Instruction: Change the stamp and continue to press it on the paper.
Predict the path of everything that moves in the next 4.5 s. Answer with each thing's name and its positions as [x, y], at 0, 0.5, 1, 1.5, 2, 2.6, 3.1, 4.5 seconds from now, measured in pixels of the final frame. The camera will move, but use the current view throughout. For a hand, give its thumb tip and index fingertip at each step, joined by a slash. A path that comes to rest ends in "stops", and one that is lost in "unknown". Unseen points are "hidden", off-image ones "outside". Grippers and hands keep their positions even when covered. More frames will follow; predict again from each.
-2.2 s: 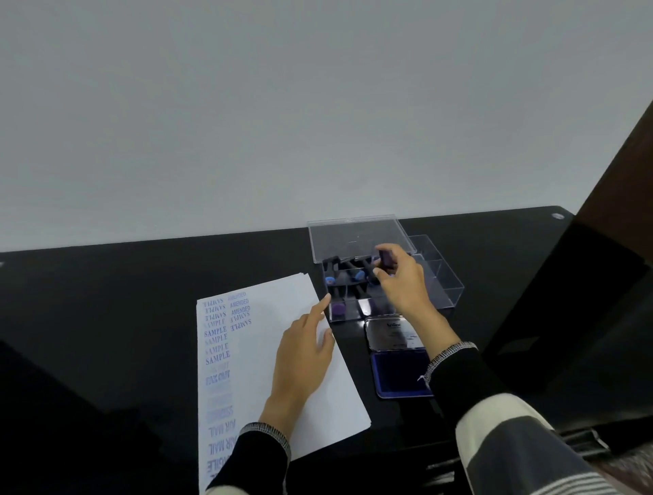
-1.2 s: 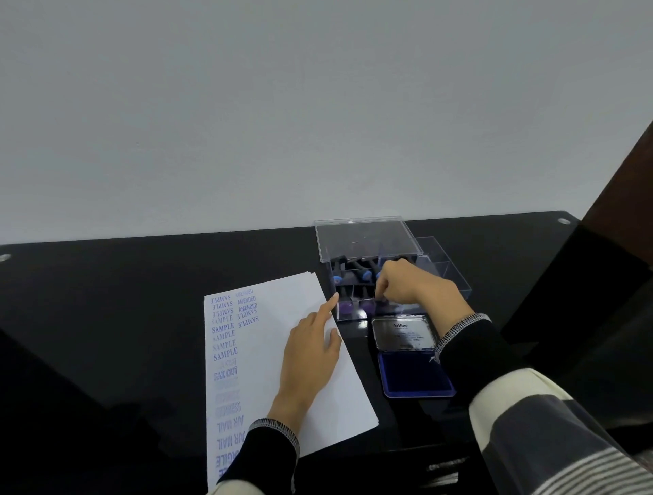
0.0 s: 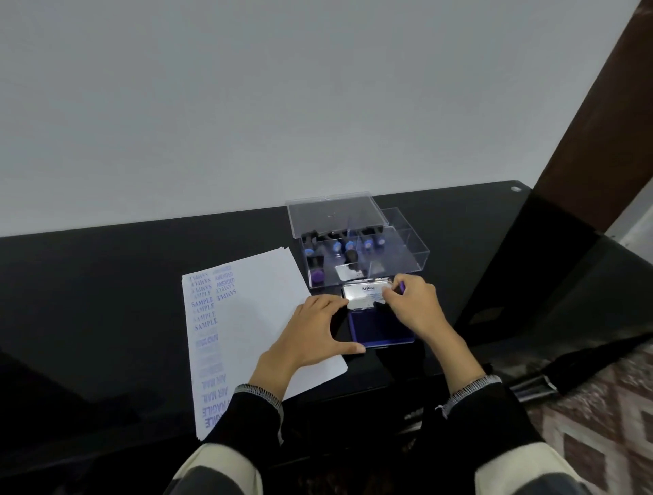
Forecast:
black rubber stamp with purple cap: [399, 289] [397, 290] [383, 294] [384, 296] [386, 296] [384, 298] [383, 295] [234, 277]
left hand: [365, 344]/[349, 297] [375, 343]/[357, 303] [375, 343]/[357, 303] [374, 342]/[357, 304] [297, 299]/[301, 290] [195, 314]/[190, 298] [196, 312]/[192, 298] [210, 312]/[209, 295]
right hand: [386, 289]/[399, 302] [388, 292]/[394, 301] [381, 291]/[386, 297] [380, 293]/[384, 297] [383, 296]/[388, 303] [382, 296]/[385, 298] [381, 294]/[385, 298] [227, 283]/[233, 275]

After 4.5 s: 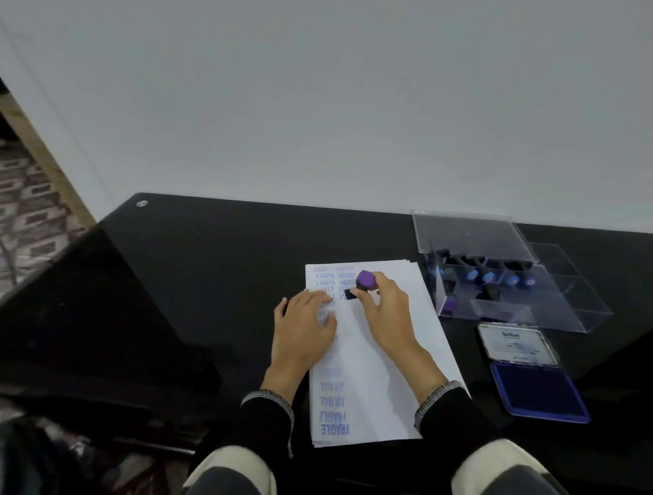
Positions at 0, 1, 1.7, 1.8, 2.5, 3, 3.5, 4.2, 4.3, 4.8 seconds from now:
black rubber stamp with purple cap: [362, 283] [350, 288] [351, 287] [351, 287] [351, 289] [351, 287] [351, 288] [394, 283] [399, 287] [492, 325]
left hand: [330, 311]/[330, 293] [331, 308]/[332, 294] [328, 306]/[303, 282] [328, 306]/[303, 281] [319, 304]/[309, 285] [316, 301]/[314, 303] [316, 302]/[315, 305] [314, 302]/[313, 305] [313, 302]/[310, 305] [322, 310]/[318, 300]
right hand: [355, 287]/[360, 280] [344, 293]/[353, 288] [342, 293]/[351, 287] [341, 293]/[350, 286] [343, 294]/[353, 285] [340, 294]/[351, 284] [341, 294]/[351, 287] [388, 279]/[389, 283] [393, 283]/[394, 287] [473, 322]/[482, 316]

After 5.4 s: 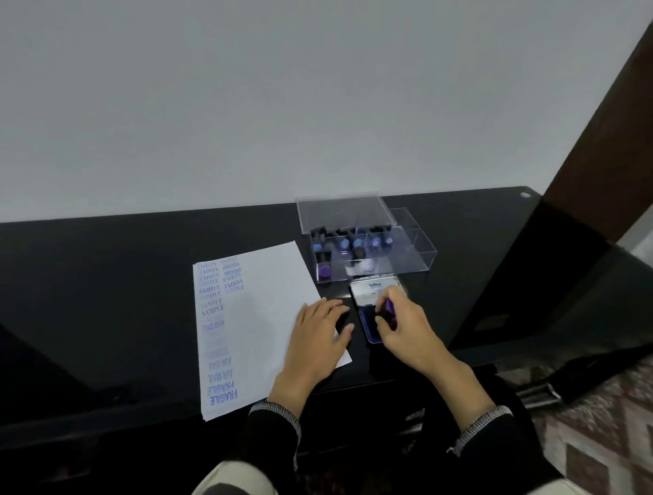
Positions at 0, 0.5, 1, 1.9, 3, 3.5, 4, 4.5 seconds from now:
black rubber stamp with purple cap: [387, 309] [375, 300] [377, 302] [378, 301] [375, 302] [367, 296] [251, 278] [239, 280]
left hand: [350, 318]/[347, 300] [280, 295]/[290, 281] [214, 312]/[203, 296] [212, 308]/[209, 294] [213, 310]/[207, 295] [213, 300]/[209, 293] [220, 308]/[223, 297] [219, 306]/[222, 293]
right hand: [379, 318]/[378, 310] [384, 321]/[374, 307] [387, 324]/[375, 307] [382, 323]/[376, 306] [383, 331]/[373, 309] [372, 318]/[363, 302] [243, 284]/[249, 270] [230, 287]/[238, 269]

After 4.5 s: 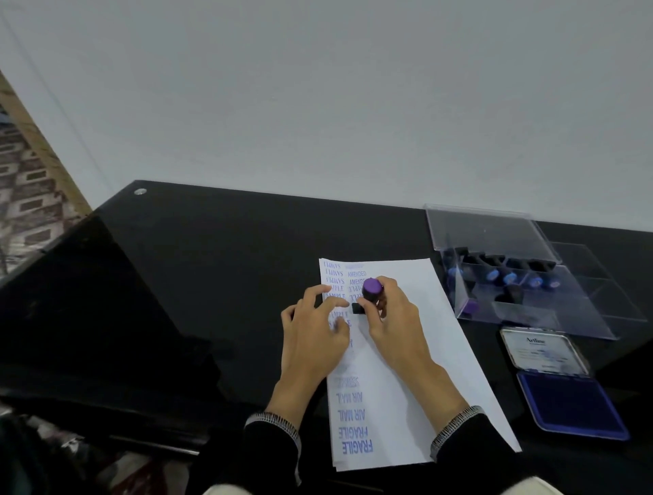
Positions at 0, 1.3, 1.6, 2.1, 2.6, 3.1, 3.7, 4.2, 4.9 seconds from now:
black rubber stamp with purple cap: [369, 294] [366, 297] [366, 298] [366, 298] [366, 295] [366, 297] [366, 297] [365, 298] [384, 291]
left hand: [342, 317]/[347, 302] [341, 316]/[331, 287] [336, 313]/[327, 288] [337, 314]/[326, 285] stops
right hand: [360, 300]/[369, 280] [357, 304]/[366, 287] [356, 306]/[366, 288] [355, 306]/[365, 289] [354, 302]/[362, 285] [355, 304]/[364, 287] [356, 304]/[365, 292] [358, 305]/[367, 295] [375, 288]/[383, 290]

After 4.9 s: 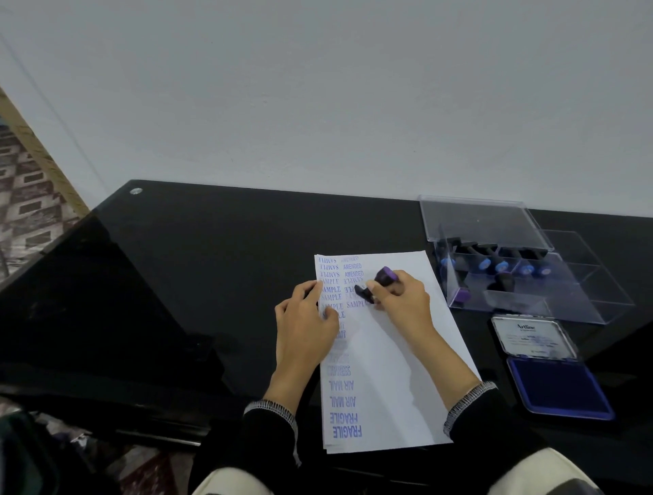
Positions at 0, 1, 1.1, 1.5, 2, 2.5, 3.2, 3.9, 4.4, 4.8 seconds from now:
black rubber stamp with purple cap: [377, 283] [432, 282] [464, 288] [573, 312] [538, 263] [476, 275] [478, 278] stops
black rubber stamp with purple cap: [462, 291] [462, 291] [462, 291] [462, 291] [462, 291] [462, 291] [462, 289] [601, 346] [576, 347] [568, 350]
left hand: [329, 302]/[319, 276] [332, 306]/[331, 281] [333, 312]/[330, 282] [441, 315]/[443, 279] [450, 318]/[452, 281] [449, 318]/[455, 279] [446, 328]/[447, 324] [545, 409]/[507, 337] [549, 411]/[510, 340] [522, 367]/[496, 325]
right hand: [369, 280]/[377, 282] [425, 286]/[431, 276] [453, 291]/[461, 280] [561, 311]/[582, 299] [529, 266]/[538, 256] [469, 272]/[480, 275] [459, 276]/[478, 268] [577, 336]/[584, 352] [557, 347]/[575, 360] [557, 347]/[569, 357]

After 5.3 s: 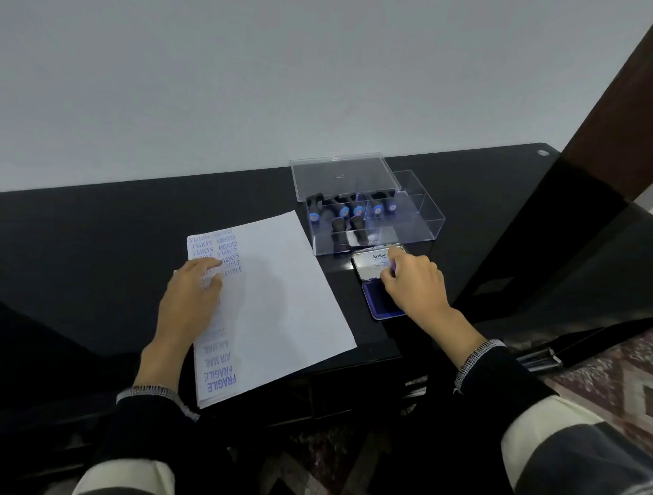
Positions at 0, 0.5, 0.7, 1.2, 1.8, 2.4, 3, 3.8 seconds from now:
black rubber stamp with purple cap: [393, 268] [393, 270] [393, 269] [383, 258] [242, 254] [228, 262] stops
left hand: [217, 274]/[220, 260] [197, 283]/[192, 269] [196, 283]/[193, 271] [196, 284]/[195, 275] [203, 286]/[209, 276] [201, 287]/[211, 277] [202, 287]/[213, 271] [196, 282]/[183, 263]
right hand: [390, 266]/[396, 268] [391, 267]/[398, 271] [391, 266]/[398, 269] [379, 256]/[387, 263] [235, 260]/[241, 252] [226, 268]/[231, 258] stops

